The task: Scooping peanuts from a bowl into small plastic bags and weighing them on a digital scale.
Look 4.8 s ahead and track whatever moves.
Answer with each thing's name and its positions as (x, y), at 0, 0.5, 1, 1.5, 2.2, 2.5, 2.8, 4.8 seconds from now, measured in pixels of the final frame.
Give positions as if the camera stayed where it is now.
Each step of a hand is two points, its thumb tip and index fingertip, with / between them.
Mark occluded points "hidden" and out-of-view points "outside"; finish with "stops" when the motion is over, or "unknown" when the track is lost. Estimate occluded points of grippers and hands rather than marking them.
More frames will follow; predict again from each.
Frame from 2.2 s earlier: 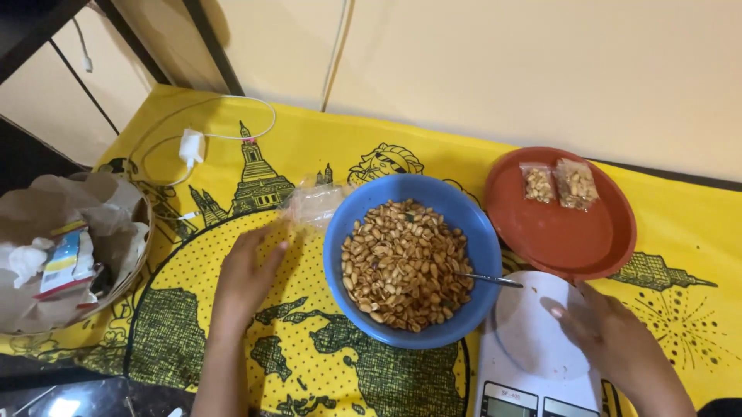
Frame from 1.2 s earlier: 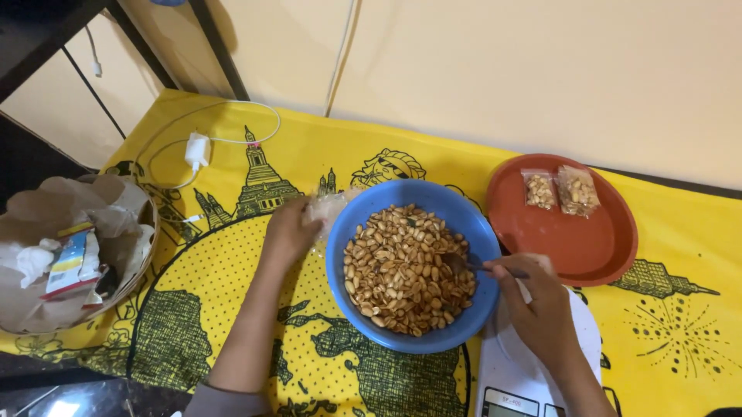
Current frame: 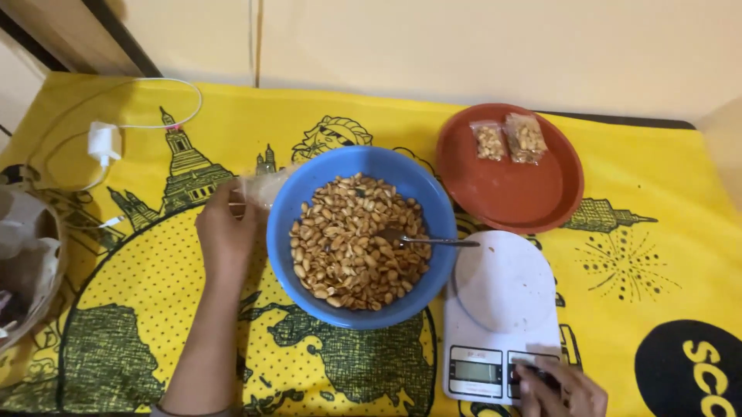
small clear plastic bag: (257, 189) (229, 178) (372, 194) (427, 212) (434, 210) (425, 202) (438, 185) (460, 195)
left hand: (250, 207)/(238, 185) (224, 179)/(221, 171) (356, 180)/(344, 138) (411, 211)/(407, 207) (423, 212)/(420, 220) (408, 215)/(407, 224) (222, 120)/(215, 118) unknown
right hand: (526, 380)/(522, 367) (535, 382)/(528, 374) (486, 210)/(481, 178) (442, 223)/(441, 191) (434, 215)/(440, 191) (450, 218)/(439, 209) (468, 208)/(456, 190) (507, 210)/(497, 198)

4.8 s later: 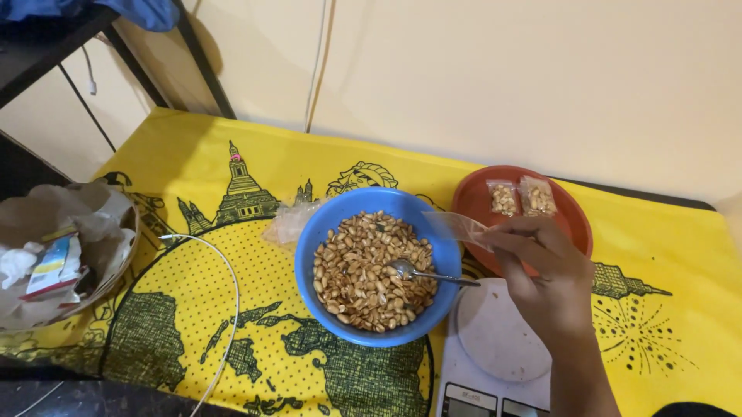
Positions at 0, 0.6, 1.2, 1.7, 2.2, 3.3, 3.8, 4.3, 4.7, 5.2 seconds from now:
metal spoon: (431, 275) (431, 275) (431, 275) hidden hidden (439, 251) (409, 252) (459, 226) (431, 247) (457, 226)
small clear plastic bag: (457, 227) (453, 232) (445, 259) (431, 256) (414, 261) (379, 235) (390, 262) (382, 237) stops
right hand: (495, 245)/(486, 233) (492, 237)/(480, 237) (479, 264)/(463, 250) (447, 261)/(436, 251) (433, 270)/(427, 262) (473, 230)/(463, 238) (435, 260)/(424, 250) (491, 228)/(482, 224) (450, 235)/(442, 241) (499, 214)/(482, 220)

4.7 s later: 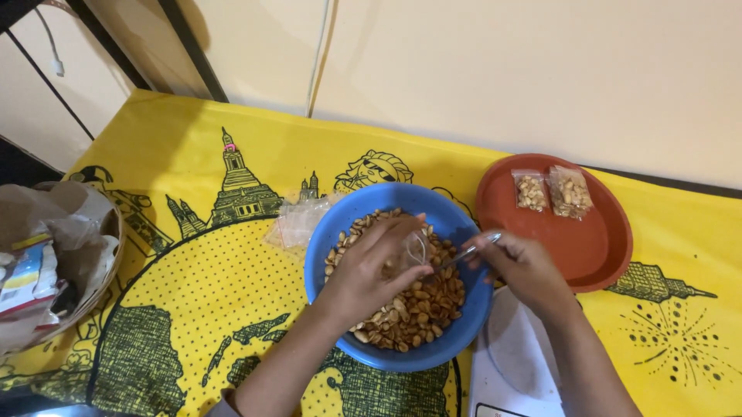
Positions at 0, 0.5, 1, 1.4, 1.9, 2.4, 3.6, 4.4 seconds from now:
metal spoon: (461, 256) (495, 235) (448, 275) (485, 263) (490, 261) (492, 258) (469, 283) (443, 269)
small clear plastic bag: (412, 250) (411, 254) (427, 279) (436, 266) (420, 251) (426, 257) (408, 300) (382, 244)
left hand: (424, 265)/(421, 219) (423, 264)/(422, 217) (434, 286)/(436, 245) (422, 285)/(424, 223) (410, 265)/(410, 223) (413, 275)/(416, 224) (405, 276)/(414, 296) (366, 218)/(394, 206)
right hand: (482, 241)/(472, 247) (545, 220)/(523, 226) (468, 285)/(457, 270) (520, 267)/(503, 257) (534, 264)/(527, 252) (523, 265)/(513, 252) (511, 270)/(492, 270) (462, 255)/(455, 260)

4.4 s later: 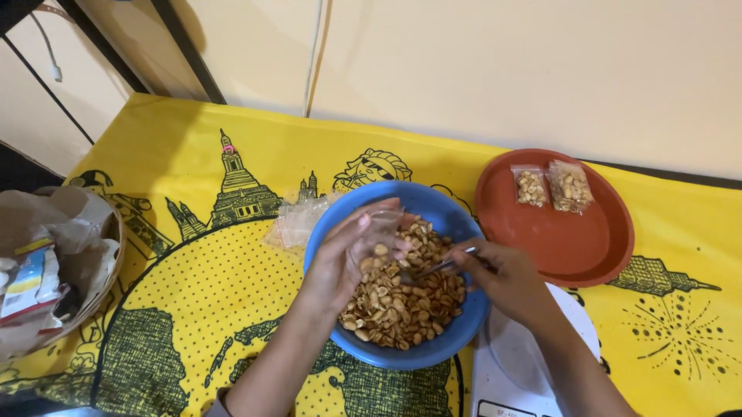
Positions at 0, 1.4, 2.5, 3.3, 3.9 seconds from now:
metal spoon: (441, 265) (482, 265) (459, 256) (481, 258) (443, 257)
small clear plastic bag: (380, 241) (420, 295) (383, 251) (415, 289) (383, 252)
left hand: (363, 215)/(392, 203) (425, 260)/(455, 270) (363, 214)/(398, 214) (418, 250)/(447, 259) (364, 213)/(402, 220)
right hand: (461, 251)/(454, 256) (513, 263)/(497, 260) (487, 234)/(480, 239) (530, 246)/(516, 245) (470, 247)/(467, 244)

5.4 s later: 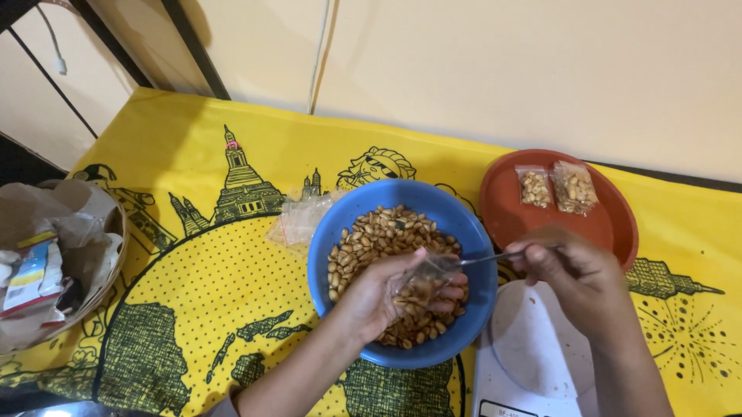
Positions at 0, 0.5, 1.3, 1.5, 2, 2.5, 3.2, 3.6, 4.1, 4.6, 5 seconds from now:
metal spoon: (487, 257) (448, 255) (498, 235) (503, 231) (488, 247) (486, 251) (444, 265) (485, 237) (446, 259) (477, 252) (484, 245)
small clear plastic bag: (420, 287) (384, 251) (399, 260) (413, 283) (419, 283) (419, 281) (383, 250) (393, 258) (381, 245) (388, 253) (411, 277)
left hand: (424, 249)/(454, 257) (366, 209)/(402, 217) (388, 223)/(414, 225) (410, 236)/(440, 244) (415, 241)/(445, 250) (412, 239)/(445, 245) (367, 212)/(400, 214) (380, 215)/(412, 221) (372, 212)/(399, 207) (381, 218)/(407, 216) (412, 238)/(442, 242)
right hand: (538, 247)/(525, 243) (483, 241)/(479, 239) (540, 220)/(523, 227) (555, 220)/(535, 222) (529, 251)/(516, 244) (540, 246)/(527, 240) (468, 252)/(462, 253) (535, 227)/(521, 227) (488, 245)/(476, 245) (516, 231)/(502, 241) (539, 240)/(524, 238)

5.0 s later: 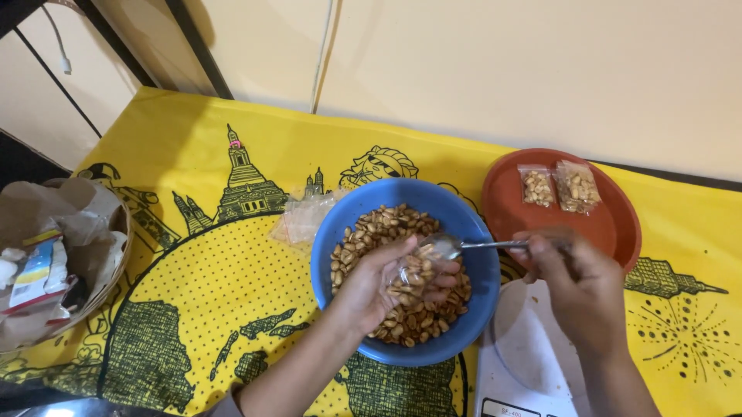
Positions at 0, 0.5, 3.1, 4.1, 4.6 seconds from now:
metal spoon: (487, 244) (488, 254) outside (628, 377) (609, 370)
small clear plastic bag: (414, 275) (420, 275) (587, 385) (558, 353) (560, 353)
left hand: (415, 237)/(444, 241) (413, 238)/(444, 242) outside (547, 367)/(553, 341) (545, 367)/(555, 345)
right hand: (542, 240)/(527, 238) (530, 261)/(524, 255) outside (689, 401)/(674, 394) (679, 396)/(659, 385)

